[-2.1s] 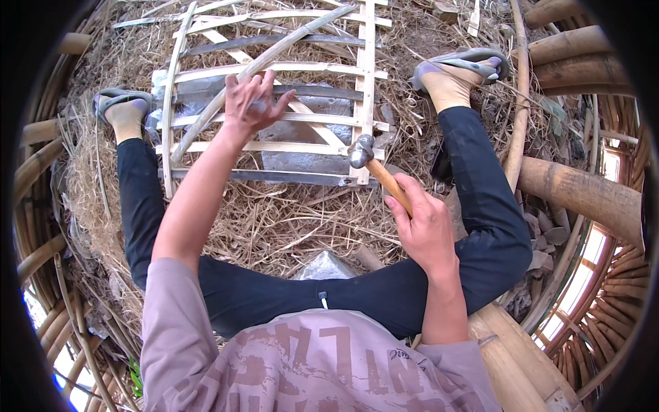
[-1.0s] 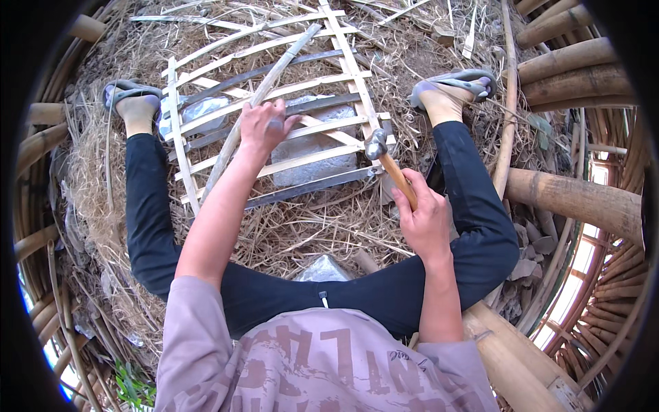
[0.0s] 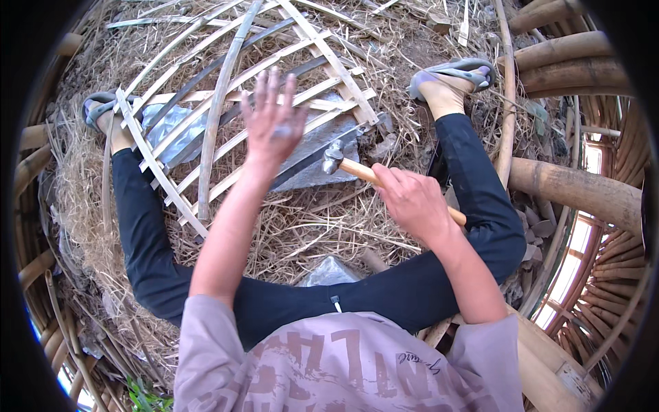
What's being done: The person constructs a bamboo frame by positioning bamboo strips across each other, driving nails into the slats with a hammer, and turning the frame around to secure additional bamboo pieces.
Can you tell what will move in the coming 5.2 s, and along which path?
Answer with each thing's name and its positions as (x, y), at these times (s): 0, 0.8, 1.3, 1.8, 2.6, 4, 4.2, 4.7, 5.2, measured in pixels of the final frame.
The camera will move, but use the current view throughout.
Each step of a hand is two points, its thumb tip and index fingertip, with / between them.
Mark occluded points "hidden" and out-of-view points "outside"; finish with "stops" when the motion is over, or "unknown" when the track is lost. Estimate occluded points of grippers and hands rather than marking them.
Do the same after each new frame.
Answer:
ball-peen hammer with wooden handle: (383, 182) (378, 148) (381, 147) (378, 147) (391, 142) (389, 132) (388, 127) (383, 126) (401, 122)
bamboo slat frame: (242, 111) (239, 125) (242, 123) (241, 124) (241, 124) (237, 124) hidden hidden hidden
left hand: (306, 105)/(290, 76) (316, 109)/(305, 82) stops
right hand: (377, 188)/(375, 168) (379, 152)/(371, 133) (386, 150)/(374, 131) (384, 148)/(372, 131) (395, 144)/(387, 129) (383, 140)/(386, 127) (383, 137)/(387, 128) (380, 135)/(385, 132) (391, 124)/(395, 127)

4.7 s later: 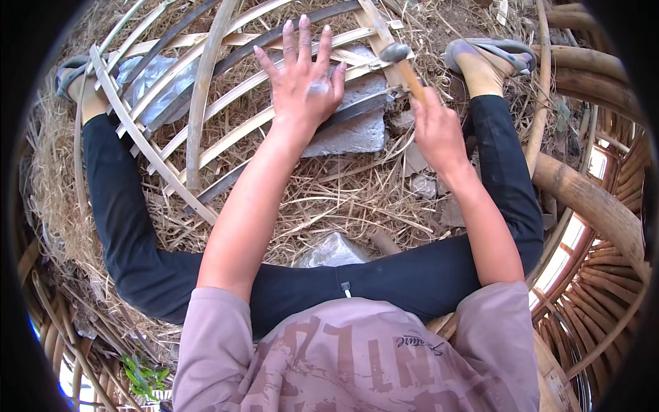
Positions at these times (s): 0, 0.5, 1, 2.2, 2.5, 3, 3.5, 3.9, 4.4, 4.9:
ball-peen hammer with wooden handle: (419, 93) (447, 94) (479, 96) (514, 157) (509, 156) (522, 165) (554, 182) (548, 177) (506, 157) (461, 137)
bamboo slat frame: hidden hidden (244, 74) (247, 59) (244, 54) (240, 20) (285, 69) (330, 75) (293, 125) (286, 130)
right hand: (415, 102)/(420, 99) (435, 94)/(438, 98) (473, 93)/(472, 97) (512, 152)/(499, 153) (507, 152)/(494, 153) (522, 157)/(507, 152) (559, 172)/(546, 164) (552, 171)/(536, 161) (504, 153)/(488, 148) (460, 120)/(445, 121)

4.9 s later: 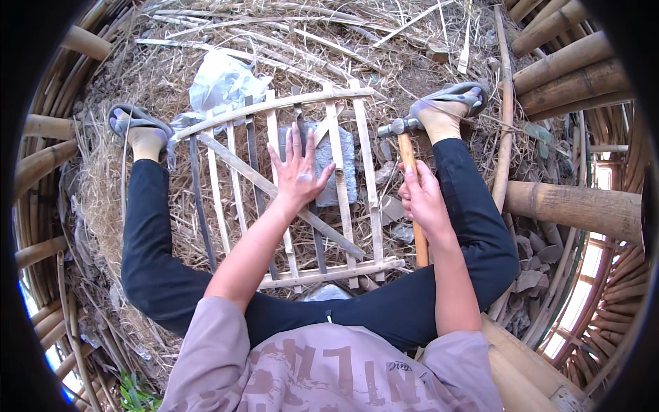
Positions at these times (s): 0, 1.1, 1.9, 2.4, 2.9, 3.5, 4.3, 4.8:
ball-peen hammer with wooden handle: (412, 180) (380, 149) (379, 154) (380, 152) (380, 153) (369, 159) (373, 127) (393, 118)
left hand: (330, 162)/(306, 126) (341, 174)/(316, 130) (344, 173)/(326, 132) unknown
right hand: (406, 166)/(398, 170) (377, 132)/(370, 142) (384, 134)/(374, 143) (382, 134)/(374, 143) (382, 135)/(373, 143) (367, 144)/(359, 150) (366, 122)/(371, 123) (379, 107)/(382, 112)

